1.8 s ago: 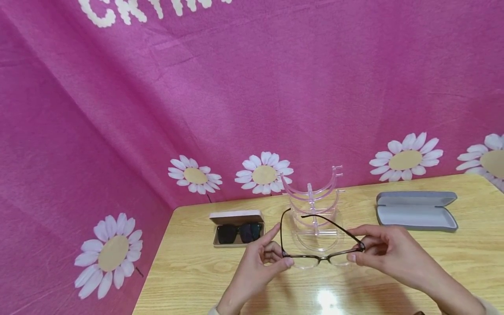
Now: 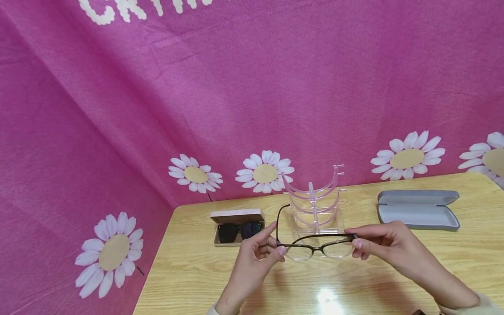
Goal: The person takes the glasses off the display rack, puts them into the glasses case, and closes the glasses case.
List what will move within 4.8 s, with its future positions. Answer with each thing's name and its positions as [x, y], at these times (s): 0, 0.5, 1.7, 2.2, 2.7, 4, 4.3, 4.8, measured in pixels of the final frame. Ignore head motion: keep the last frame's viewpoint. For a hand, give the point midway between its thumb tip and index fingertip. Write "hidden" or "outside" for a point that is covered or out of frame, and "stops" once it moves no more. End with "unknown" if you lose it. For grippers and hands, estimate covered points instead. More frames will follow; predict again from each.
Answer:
black-framed clear eyeglasses: [317, 248] [317, 248] [316, 247] [319, 246] [331, 241] [394, 216] [402, 215] [410, 215]
left hand: [284, 230] [284, 231] [290, 239] [291, 242] [301, 234] [360, 212] [367, 209] [374, 209]
right hand: [347, 235] [350, 235] [348, 234] [351, 232] [363, 229] [419, 205] [426, 205] [435, 205]

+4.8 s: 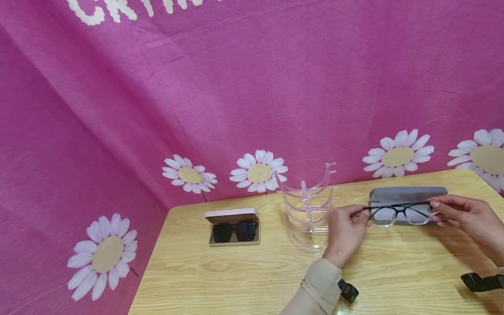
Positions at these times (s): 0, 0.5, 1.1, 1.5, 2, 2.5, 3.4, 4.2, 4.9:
black-framed clear eyeglasses: [400, 212] [403, 210] [406, 210] [407, 211] [411, 212] [408, 211] stops
left hand: [366, 206] [369, 204] [373, 206] [375, 207] [379, 206] stops
right hand: [425, 201] [428, 203] [430, 205] [433, 206] [436, 206] [436, 205] stops

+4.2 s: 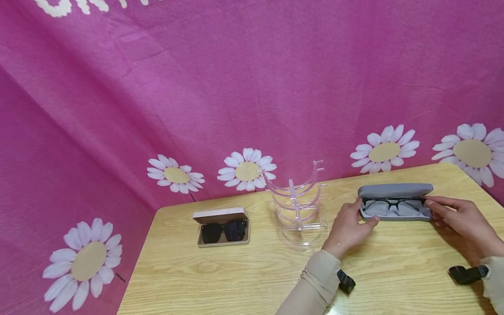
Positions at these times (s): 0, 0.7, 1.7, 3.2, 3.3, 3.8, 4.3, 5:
left hand: [367, 203] [369, 203] [369, 207] [371, 204] [371, 204] [364, 196] stops
right hand: [421, 198] [419, 197] [420, 201] [421, 199] [420, 198] [429, 184] [431, 189] [428, 194]

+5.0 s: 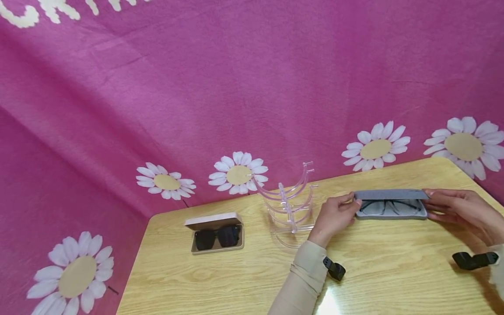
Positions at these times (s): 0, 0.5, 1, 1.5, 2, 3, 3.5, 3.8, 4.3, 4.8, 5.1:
left hand: [356, 194] [360, 203] [362, 208] [359, 217] [335, 242] [225, 242] [185, 228] [190, 220] [194, 217] stops
right hand: [421, 190] [421, 199] [420, 198] [425, 195] [386, 206] [268, 247] [249, 226] [243, 216] [238, 212] stops

